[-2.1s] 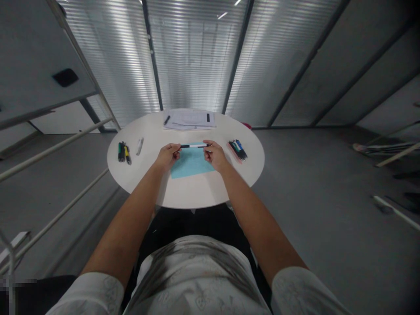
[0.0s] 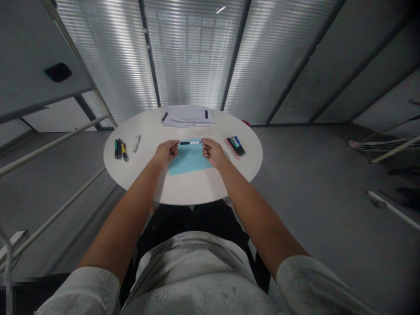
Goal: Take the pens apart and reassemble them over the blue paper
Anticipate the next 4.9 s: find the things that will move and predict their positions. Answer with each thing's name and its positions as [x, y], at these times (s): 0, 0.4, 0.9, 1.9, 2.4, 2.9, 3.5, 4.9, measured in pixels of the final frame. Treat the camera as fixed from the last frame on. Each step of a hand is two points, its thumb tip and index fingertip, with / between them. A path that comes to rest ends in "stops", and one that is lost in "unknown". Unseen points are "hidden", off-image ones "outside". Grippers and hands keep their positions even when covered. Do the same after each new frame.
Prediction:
white pen barrel with black grip: [192, 143] [198, 141] [201, 139] [202, 144] [200, 145] [205, 138] [192, 149] [192, 152]
left hand: [177, 143]/[178, 143] [176, 142]/[176, 141] [177, 142]/[176, 142] [171, 141]/[169, 141] [173, 142]/[171, 142] [174, 141]/[171, 142] [178, 143]/[176, 144] [185, 152]/[185, 151]
right hand: [203, 140]/[203, 141] [211, 136]/[209, 138] [214, 134]/[212, 137] [214, 133]/[213, 139] [210, 134]/[208, 141] [213, 134]/[209, 136] [198, 152]/[196, 149] [194, 155]/[193, 155]

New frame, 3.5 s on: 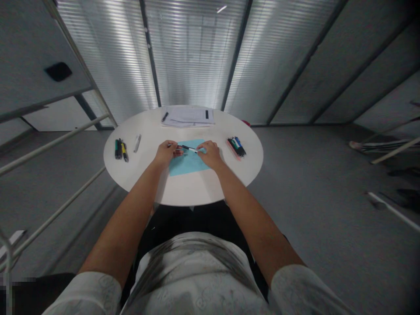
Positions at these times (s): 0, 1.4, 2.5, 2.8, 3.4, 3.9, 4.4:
thin ink refill: [178, 146] [183, 149] [187, 153] [188, 153] [187, 153] [189, 153] [191, 153]
left hand: [178, 143]/[176, 145] [185, 153]/[186, 152] [185, 155]/[189, 154] stops

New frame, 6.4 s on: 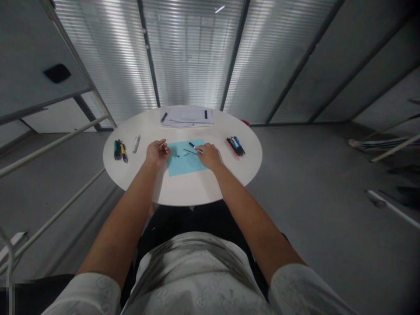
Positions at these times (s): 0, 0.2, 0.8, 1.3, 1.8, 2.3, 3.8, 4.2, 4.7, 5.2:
white pen barrel with black grip: [197, 149] [198, 149] [204, 138] [214, 138] [210, 141] [205, 144] [196, 152] stops
left hand: [163, 143]/[164, 140] [163, 143]/[164, 140] [164, 143]/[164, 140] [164, 143]/[164, 140] [165, 143]/[165, 140] [165, 143]/[165, 140] [166, 143]/[166, 141] [169, 143]/[169, 142] [183, 154]/[185, 152] [183, 151]/[185, 151]
right hand: [199, 152]/[195, 149] [199, 151]/[196, 150] [209, 141]/[205, 138] [212, 144]/[210, 138] [211, 147]/[207, 146] [207, 147]/[202, 147] [198, 153]/[197, 152] stops

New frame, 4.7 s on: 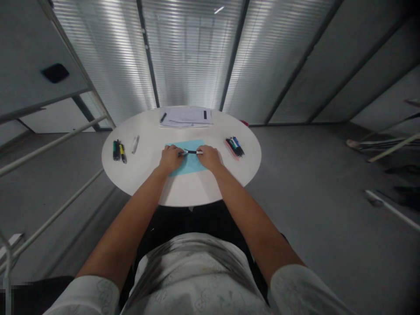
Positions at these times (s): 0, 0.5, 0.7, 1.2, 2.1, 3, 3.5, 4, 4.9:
white pen barrel with black grip: [196, 152] [197, 152] [198, 148] [197, 144] [195, 152] [194, 153] [195, 152] [196, 151] [198, 151]
small pen spring: [184, 154] [183, 152] [181, 148] [183, 143] [186, 148] [186, 150] [186, 148] hidden hidden
left hand: [182, 155]/[184, 153] [182, 152]/[184, 152] [184, 151]/[185, 149] [184, 146]/[184, 143] [187, 148]/[186, 149] [188, 148]/[184, 148] [187, 147]/[187, 147] [186, 148]/[187, 148] [182, 150]/[185, 148]
right hand: [200, 153]/[197, 152] [199, 153]/[197, 152] [194, 150]/[196, 148] [199, 148]/[194, 137] [190, 151]/[190, 150] [189, 152]/[188, 152] [190, 151]/[189, 151] [192, 149]/[191, 150] [198, 152]/[200, 152]

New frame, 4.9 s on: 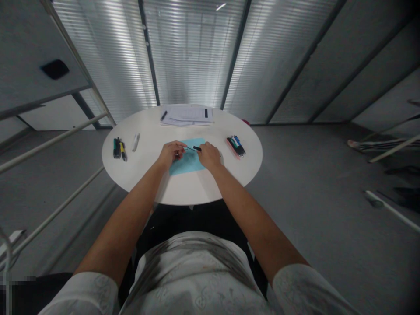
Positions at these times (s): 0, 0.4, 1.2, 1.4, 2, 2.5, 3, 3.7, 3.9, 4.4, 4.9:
thin ink refill: [188, 148] [183, 143] [175, 139] [175, 139] [175, 139] [193, 140] [190, 143] hidden hidden hidden hidden
small pen tip cone: hidden hidden hidden hidden hidden hidden [180, 155] [179, 148] [178, 145] [182, 146] [184, 145]
left hand: [182, 149]/[185, 147] [188, 147]/[187, 149] [179, 138]/[180, 141] [180, 138]/[180, 141] [181, 139]/[181, 142] [181, 145]/[183, 143] [182, 154]/[184, 151] [180, 150]/[182, 149] [180, 146]/[180, 145] [185, 144]/[184, 146] [184, 144]/[183, 146]
right hand: [198, 151]/[200, 151] [192, 146]/[192, 146] [192, 149]/[186, 143] [191, 150]/[187, 144] [192, 148]/[187, 145] [196, 143]/[195, 142] [193, 146]/[193, 144] [192, 149]/[186, 143] stops

